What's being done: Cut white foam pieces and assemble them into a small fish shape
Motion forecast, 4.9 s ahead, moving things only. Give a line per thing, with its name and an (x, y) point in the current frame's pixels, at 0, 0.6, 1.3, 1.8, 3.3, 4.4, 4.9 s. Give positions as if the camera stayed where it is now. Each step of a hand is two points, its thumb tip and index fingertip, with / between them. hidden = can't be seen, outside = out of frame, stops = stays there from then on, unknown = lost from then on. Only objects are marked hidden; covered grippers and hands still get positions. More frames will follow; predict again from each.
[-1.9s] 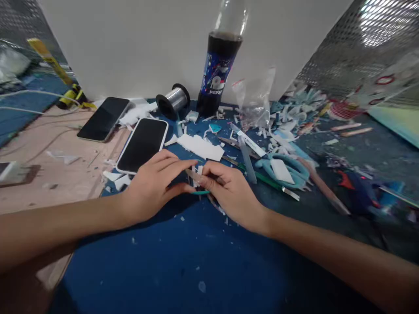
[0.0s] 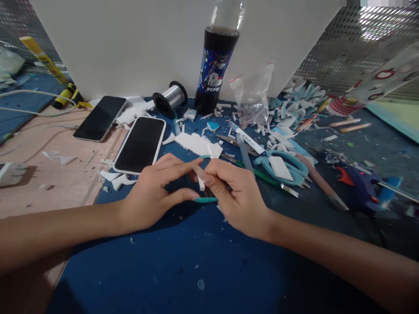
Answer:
small white foam strip with a dark face: (201, 182) (191, 173) (195, 182) (193, 177) (196, 180) (192, 173) (195, 181)
left hand: (203, 191)/(207, 168) (200, 185)/(202, 158) (205, 191)/(203, 172) (203, 187)/(203, 161) (199, 194)/(205, 160) (198, 182)/(202, 157) (199, 184)/(196, 166)
right hand: (200, 171)/(210, 195) (213, 158)/(219, 184) (195, 175)/(208, 198) (208, 157)/(222, 182) (206, 166)/(216, 187) (200, 154)/(211, 172) (186, 179)/(205, 187)

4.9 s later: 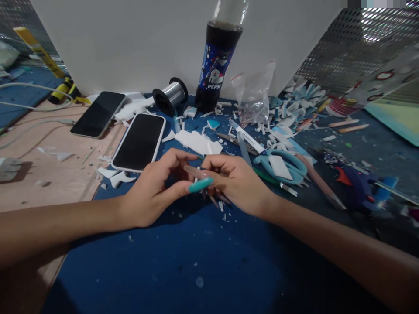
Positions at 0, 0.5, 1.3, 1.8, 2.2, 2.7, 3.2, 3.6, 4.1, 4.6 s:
small white foam strip with a dark face: (196, 179) (195, 179) (196, 178) (196, 177) (198, 185) (200, 178) (208, 173) (197, 192) (191, 196) (200, 194)
left hand: (199, 182)/(196, 164) (204, 182)/(206, 191) (202, 179)/(186, 196) (201, 180)/(186, 198) (195, 170)/(185, 194) (192, 165)/(181, 193) (201, 147)/(196, 155) (204, 171)/(190, 189) (199, 172)/(183, 191) (202, 183)/(191, 203)
right hand: (187, 176)/(206, 185) (190, 173)/(202, 187) (195, 168)/(204, 189) (193, 170)/(201, 191) (193, 171)/(193, 190) (201, 161)/(198, 184) (208, 155)/(208, 182) (192, 177)/(198, 196) (187, 186)/(202, 206) (183, 206)/(189, 205)

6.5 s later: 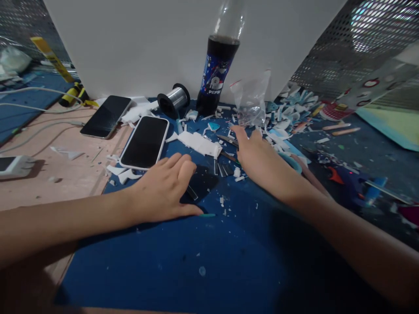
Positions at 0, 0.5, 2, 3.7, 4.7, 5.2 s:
small white foam strip with a dark face: (192, 193) (202, 193) (197, 185) (192, 183) stops
gray craft knife: hidden (253, 155) (235, 185) (244, 194) (234, 176) (232, 175)
left hand: (208, 214)/(191, 177) (195, 199)/(195, 180) (186, 189)/(186, 179) (180, 216)/(179, 213) (180, 222)/(177, 214) (180, 219)/(176, 215)
right hand: (243, 148)/(232, 128) (244, 128)/(233, 117) (214, 190)/(224, 179) (222, 179)/(205, 183) (207, 167)/(213, 183) (203, 171)/(211, 185)

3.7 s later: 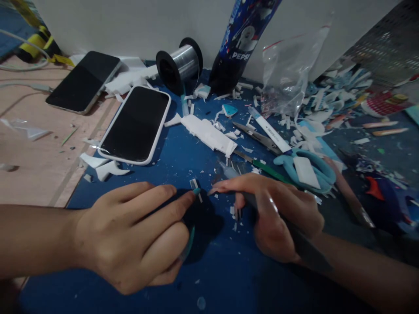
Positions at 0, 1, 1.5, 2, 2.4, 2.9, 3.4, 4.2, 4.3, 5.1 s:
gray craft knife: (278, 222) (261, 188) (256, 187) (255, 188) (257, 188) (260, 185) (256, 186) (256, 182) (256, 182) (262, 187)
left hand: (177, 242)/(175, 231) (176, 244)/(172, 230) (176, 240)/(171, 231) (178, 234)/(174, 230) (178, 235)/(174, 229) (176, 237)/(175, 230) (174, 245)/(177, 235) (174, 250)/(174, 238) (175, 251)/(174, 236) (175, 240)/(175, 229)
right hand: (251, 202)/(216, 193) (222, 174)/(228, 196) (215, 178)/(224, 198) (214, 176)/(223, 199) (215, 174)/(223, 199) (222, 167)/(238, 198) (218, 172)/(225, 196) (223, 164)/(226, 191) (222, 163)/(228, 192) (227, 170)/(225, 199)

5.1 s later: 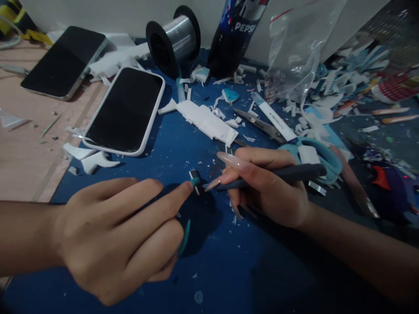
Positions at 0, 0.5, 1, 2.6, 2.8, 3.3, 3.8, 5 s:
gray craft knife: (268, 177) (263, 179) (262, 181) (277, 178) (299, 181) hidden hidden hidden
clear plastic knife cap: hidden hidden hidden hidden hidden (183, 195) (168, 266) hidden
left hand: (170, 236)/(171, 223) (172, 220)/(169, 215) (178, 213)/(171, 213) (167, 221)/(173, 217) unknown
right hand: (227, 158)/(224, 191) (221, 161)/(244, 204) (219, 164)/(241, 203) (238, 162)/(237, 194) (264, 154)/(251, 187) unknown

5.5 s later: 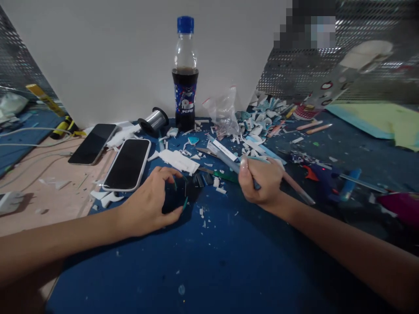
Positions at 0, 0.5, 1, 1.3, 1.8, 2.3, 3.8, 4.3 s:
small white foam strip with a dark face: (185, 187) (190, 180) stops
gray craft knife: (234, 167) (228, 173) (228, 175) (225, 178) (227, 175) (226, 176) (204, 193) (202, 214)
clear plastic knife cap: (213, 149) (208, 155) (209, 157) (205, 160) (207, 157) (207, 161) (182, 179) (183, 190)
flat white foam sheet: (179, 160) (179, 160) (191, 160) (193, 152) (197, 139) (200, 126) (169, 256) (163, 217)
left hand: (179, 200)/(174, 187) (181, 189)/(181, 176) (175, 164)/(185, 160) (186, 138)/(191, 129) (208, 122)/(229, 118) (193, 119)/(210, 110) (143, 269)/(153, 271) (141, 234)/(158, 232)
right hand: (241, 166)/(246, 184) (235, 171)/(240, 189) (236, 173)/(239, 190) (234, 177)/(239, 195) (237, 176)/(240, 193) (235, 176)/(238, 191) (208, 197)/(211, 193) (202, 217)/(216, 233)

